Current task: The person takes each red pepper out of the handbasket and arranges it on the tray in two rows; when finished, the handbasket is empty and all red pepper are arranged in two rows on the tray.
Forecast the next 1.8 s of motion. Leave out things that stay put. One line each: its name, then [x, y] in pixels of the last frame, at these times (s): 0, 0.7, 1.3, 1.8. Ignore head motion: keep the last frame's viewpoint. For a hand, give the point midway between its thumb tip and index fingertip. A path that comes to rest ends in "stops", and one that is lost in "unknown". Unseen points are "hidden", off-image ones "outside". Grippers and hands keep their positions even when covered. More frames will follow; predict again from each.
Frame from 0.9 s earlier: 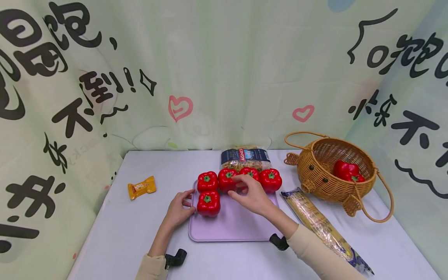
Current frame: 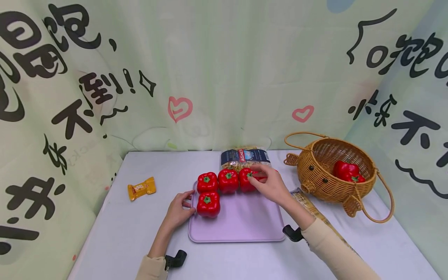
right hand: [255, 173] [271, 165] [285, 158] [297, 151]

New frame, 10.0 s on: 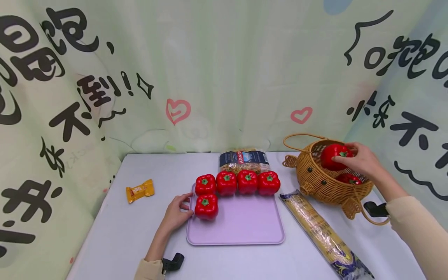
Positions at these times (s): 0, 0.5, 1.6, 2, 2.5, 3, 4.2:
red bell pepper: [335, 157] [331, 155] [315, 159] [302, 166] [285, 175] [270, 182] [236, 202]
right hand: [343, 150] [340, 148] [323, 154] [310, 160] [292, 170] [276, 177] [242, 196]

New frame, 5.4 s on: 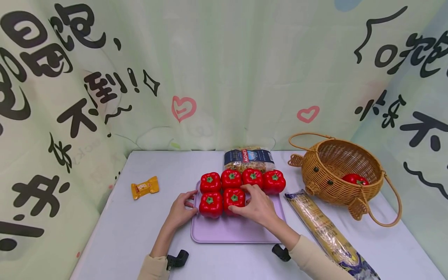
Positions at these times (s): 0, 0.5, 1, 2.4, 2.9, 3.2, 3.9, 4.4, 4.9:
right hand: [241, 196] [242, 197] [249, 190] [285, 171] [291, 169] [294, 167] [307, 161] [314, 157] [323, 152]

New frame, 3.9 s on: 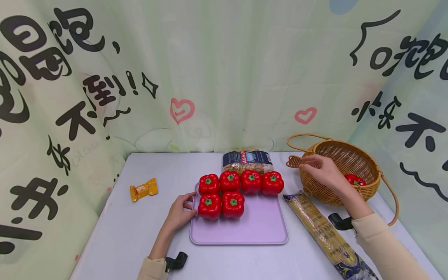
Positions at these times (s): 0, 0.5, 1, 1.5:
right hand: [305, 162] [312, 158] [321, 153] [325, 151]

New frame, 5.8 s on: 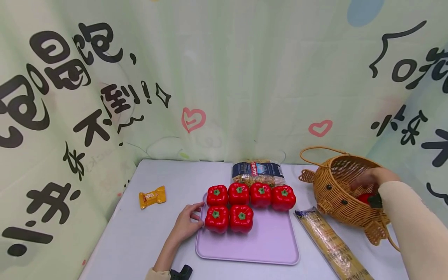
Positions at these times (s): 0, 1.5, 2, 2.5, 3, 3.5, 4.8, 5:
red bell pepper: [366, 198] hidden hidden [358, 181] [355, 176] stops

